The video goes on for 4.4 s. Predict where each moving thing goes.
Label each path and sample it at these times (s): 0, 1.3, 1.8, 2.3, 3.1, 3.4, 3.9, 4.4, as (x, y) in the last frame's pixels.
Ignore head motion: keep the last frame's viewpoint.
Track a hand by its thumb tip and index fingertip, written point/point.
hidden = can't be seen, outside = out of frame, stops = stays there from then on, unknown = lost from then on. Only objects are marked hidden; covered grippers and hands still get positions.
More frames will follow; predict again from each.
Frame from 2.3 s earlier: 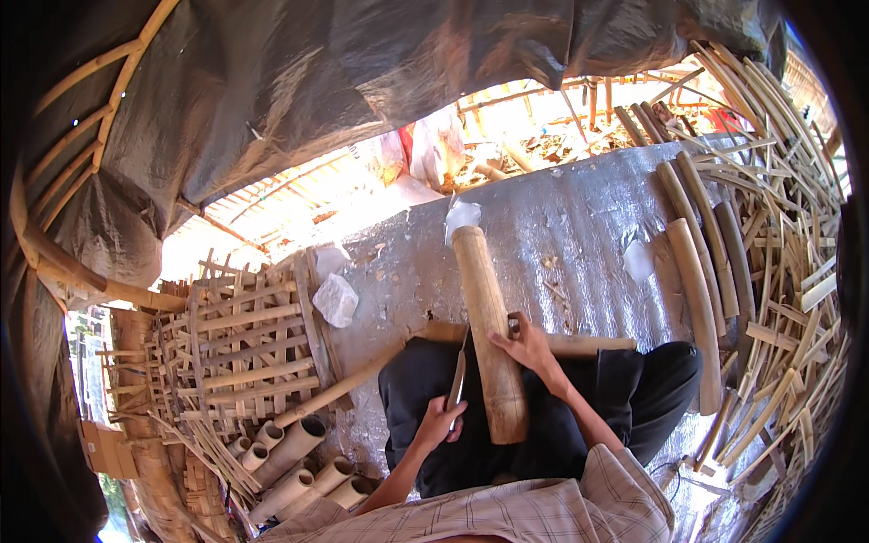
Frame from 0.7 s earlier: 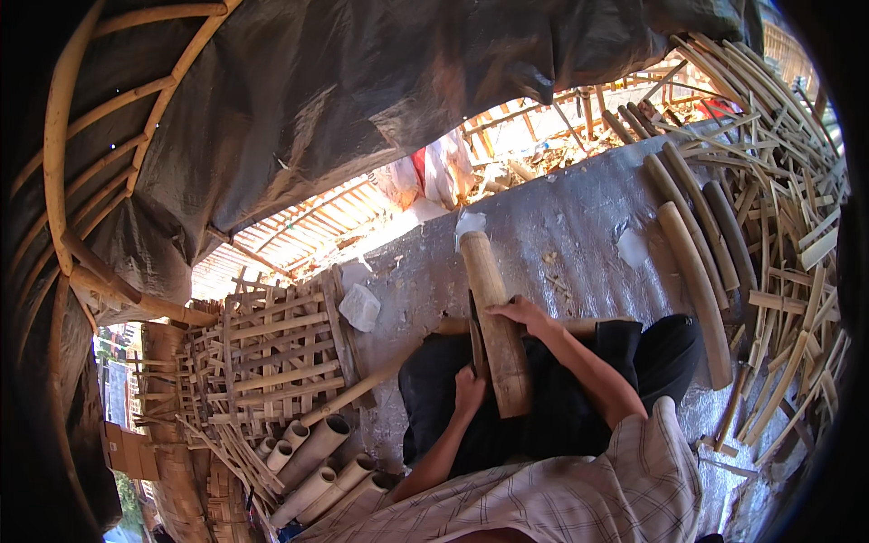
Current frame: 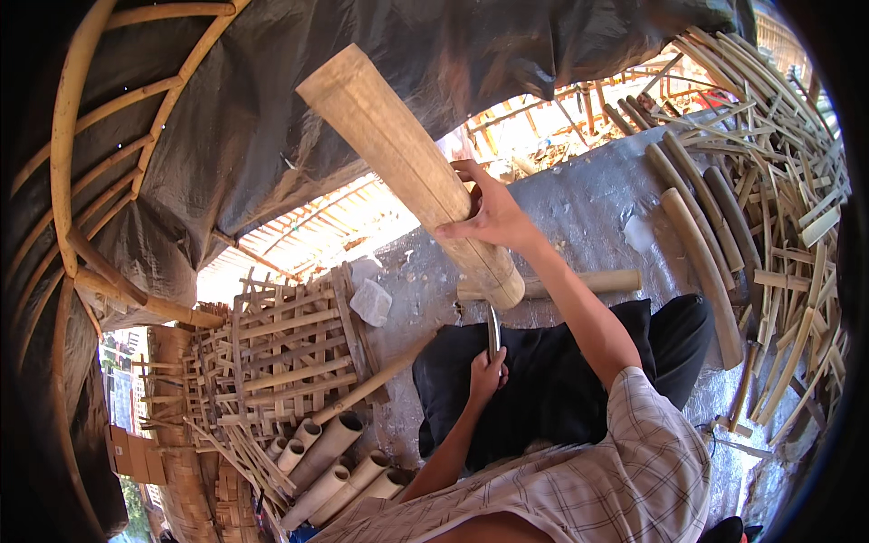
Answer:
thick hollow bamboo tube: (421, 183) (519, 183) (563, 260) (580, 271) (624, 208) (610, 225) (579, 256) (583, 251)
machete with metal handle: (493, 333) (487, 329) (510, 332) (510, 340) (485, 388) (482, 384) (476, 386) (482, 392)
left hand: (503, 348)/(502, 363) (492, 355)/(483, 364) (506, 366)/(500, 367) (506, 373)/(501, 374) (462, 413)/(466, 428) (455, 410)/(461, 424) (449, 412)/(454, 427) (456, 414)/(461, 431)
right hand: (443, 231)/(450, 173) (519, 233)/(529, 187) (537, 284)/(547, 250) (555, 296)/(573, 257) (574, 269)/(596, 230) (600, 228)/(609, 222) (596, 246)/(588, 257) (532, 268)/(535, 234)

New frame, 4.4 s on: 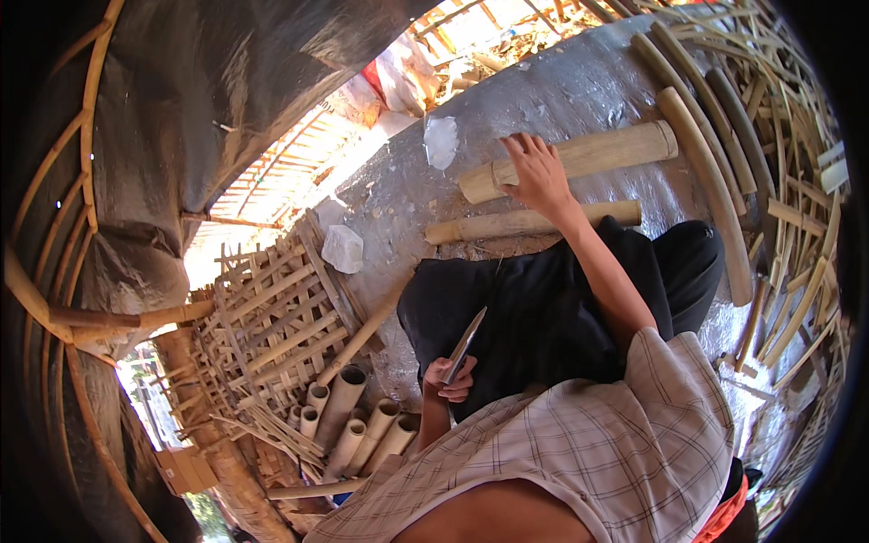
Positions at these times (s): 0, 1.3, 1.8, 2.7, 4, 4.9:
thick hollow bamboo tube: (568, 159) (500, 135) (473, 142) (463, 129) stops
machete with metal handle: (471, 333) (464, 293) (418, 228) (406, 220) (401, 167) (390, 186)
left hand: (448, 361)/(456, 377) (482, 373)/(484, 360) (451, 331)/(444, 302) (443, 315)/(414, 296) (438, 247)/(422, 238) (443, 269)/(436, 267)
right hand: (509, 185)/(507, 146) (478, 149)/(499, 69) (445, 159)/(464, 81) (505, 184)/(516, 127) (572, 229)/(568, 207) (553, 235)/(550, 207)

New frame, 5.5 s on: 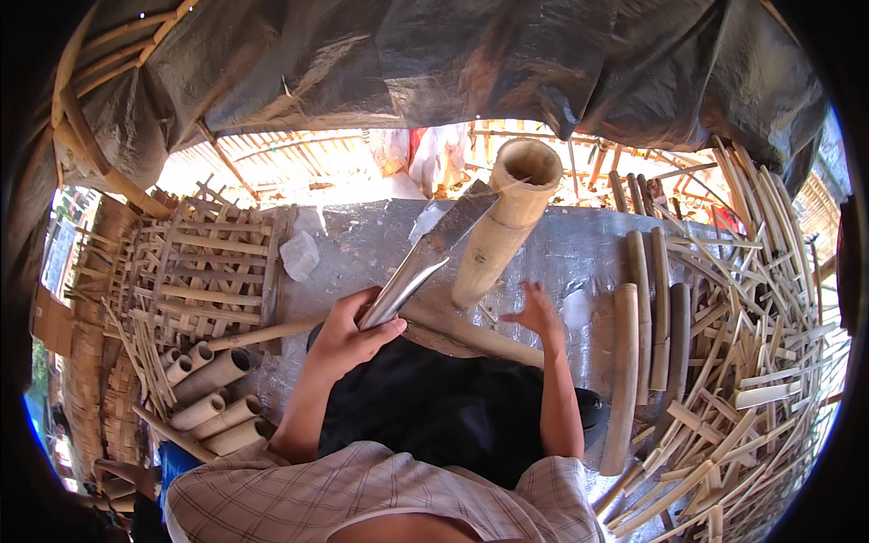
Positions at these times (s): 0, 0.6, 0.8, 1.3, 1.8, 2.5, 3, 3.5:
thick hollow bamboo tube: (502, 228) (530, 240) (500, 241) (443, 222) (522, 239) (479, 272) (464, 310) (469, 355)
machete with metal handle: (426, 255) (395, 237) (383, 242) (401, 294) (347, 291) (356, 273) (391, 282) (442, 341)
left hand: (403, 324)/(391, 320) (387, 346)/(383, 306) (405, 359)/(397, 314) (381, 357)/(368, 342) (326, 350)/(325, 330) (323, 333)/(322, 315) (379, 350)/(370, 326) (447, 393)/(438, 375)
right hand: (500, 318)/(517, 284) (483, 278)/(503, 253) (461, 290)/(486, 255) (436, 285)/(462, 249) (469, 283)/(487, 257) (443, 307)/(466, 273) (485, 291)/(485, 273) (478, 358)/(480, 336)

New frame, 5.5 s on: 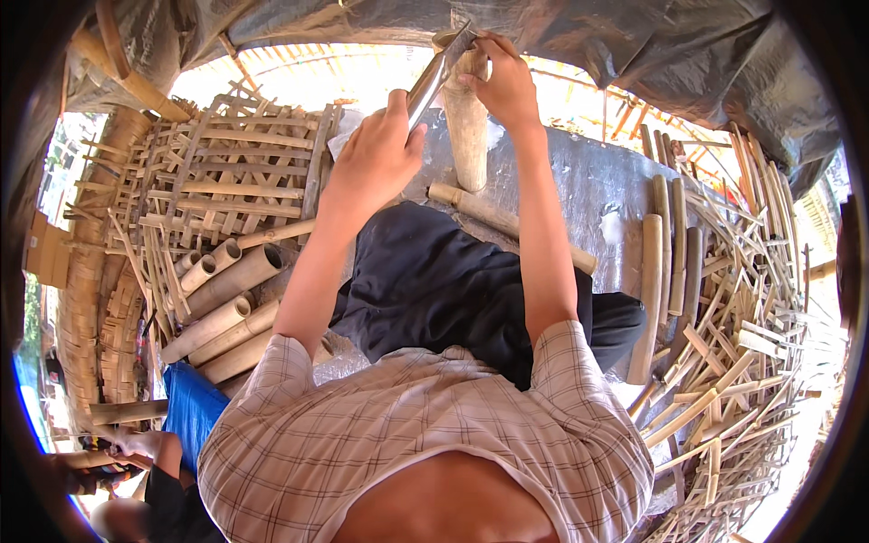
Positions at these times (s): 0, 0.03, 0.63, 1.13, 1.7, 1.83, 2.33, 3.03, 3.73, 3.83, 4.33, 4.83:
thick hollow bamboo tube: (466, 115) (468, 115) (479, 117) (472, 107) (444, 76) (432, 72) (417, 77) (428, 72) stops
machete with metal handle: (434, 75) (435, 74) (446, 67) (443, 68) (463, 101) (459, 93) (464, 83) (468, 83) (464, 83) (467, 82) (471, 76) (460, 89)
slim bamboo club with a knot: (508, 223) (508, 223) (508, 223) (508, 223) (508, 223) (508, 223) (508, 223) (508, 223) (567, 218) (613, 193) (768, 34) (575, 60)
left hand: (421, 128)/(400, 109) (421, 128)/(400, 108) (439, 116)/(419, 100) (436, 133)/(422, 103) (474, 127)/(468, 109) (460, 108)/(479, 119) (456, 96)/(477, 111) (462, 113)/(487, 128) (457, 112)/(478, 125) (463, 110)/(478, 123) (469, 109)/(463, 125) (473, 118)/(460, 134)
right hand: (465, 75)/(477, 42) (466, 75)/(478, 43) (458, 71)/(476, 33) (461, 68)/(472, 19) (475, 71)/(466, 38) (479, 70)/(468, 34) (478, 70)/(466, 28) (535, 221)/(549, 193) (614, 240)/(606, 212) (667, 223)/(664, 195) (686, 108)/(697, 74) (669, 148)/(668, 94)

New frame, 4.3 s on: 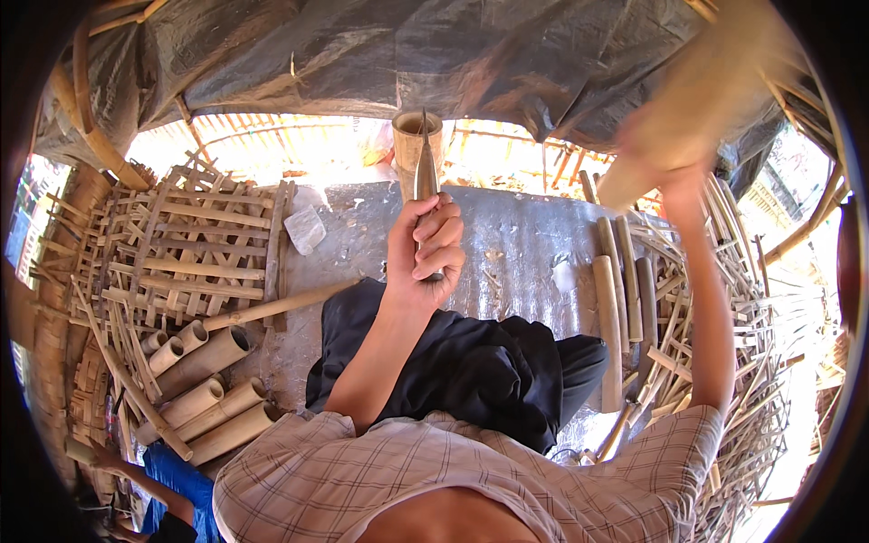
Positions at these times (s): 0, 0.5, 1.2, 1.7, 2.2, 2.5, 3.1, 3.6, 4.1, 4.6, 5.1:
thick hollow bamboo tube: (410, 170) (410, 170) (410, 170) (410, 170) (410, 170) (410, 170) (410, 170) (410, 170) (410, 170) (410, 170) (493, 261)
machete with metal handle: (425, 166) (415, 178) (414, 181) (400, 182) (414, 186) (401, 182) (376, 171) (391, 184) (391, 246) (393, 253) (460, 258)
slim bamboo club with a knot: (699, 95) (518, 150) (501, 173) outside (498, 208) (547, 159) (669, 104) (442, 218) (454, 259) (514, 304) outside
left hand: (425, 198)/(421, 214) (428, 206)/(417, 221) (429, 207)/(415, 223) (412, 208)/(400, 224) (418, 217)/(401, 231) (411, 204)/(397, 216) (373, 192)/(375, 195) (395, 207)/(383, 219) (415, 280)/(410, 284) (412, 297)/(397, 290) (474, 293)/(462, 282)
right hand: (619, 163)/(628, 127) (605, 201)/(601, 151) (572, 240)/(569, 190) (731, 39)/outside (554, 257)/(557, 204) (631, 186)/(615, 146) (596, 133)/(605, 115) (548, 257)/(553, 217) (493, 318)/(502, 293) (493, 297)/(505, 286) (531, 332)/(550, 312)

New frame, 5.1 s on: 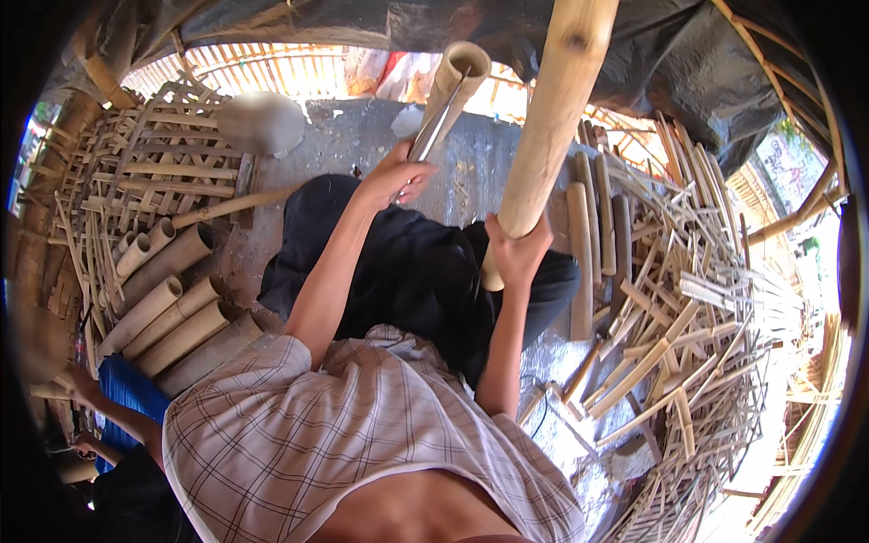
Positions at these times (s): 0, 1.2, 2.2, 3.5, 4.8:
thick hollow bamboo tube: (448, 102) (379, 85) stops
machete with metal handle: (428, 136) (423, 154) (410, 155) (405, 175) (419, 150)
slim bamboo club with a knot: (543, 143) (489, 156) (491, 161) (468, 189) (442, 210)
left hand: (439, 172)/(428, 162) (424, 191)/(426, 180) (417, 192)/(409, 184) (415, 196)/(418, 182) (421, 202)/(425, 191)
right hand: (495, 216)/(517, 201) (494, 252)/(516, 232) (508, 255)/(532, 235) (516, 259)/(535, 242) (516, 258)/(522, 238)

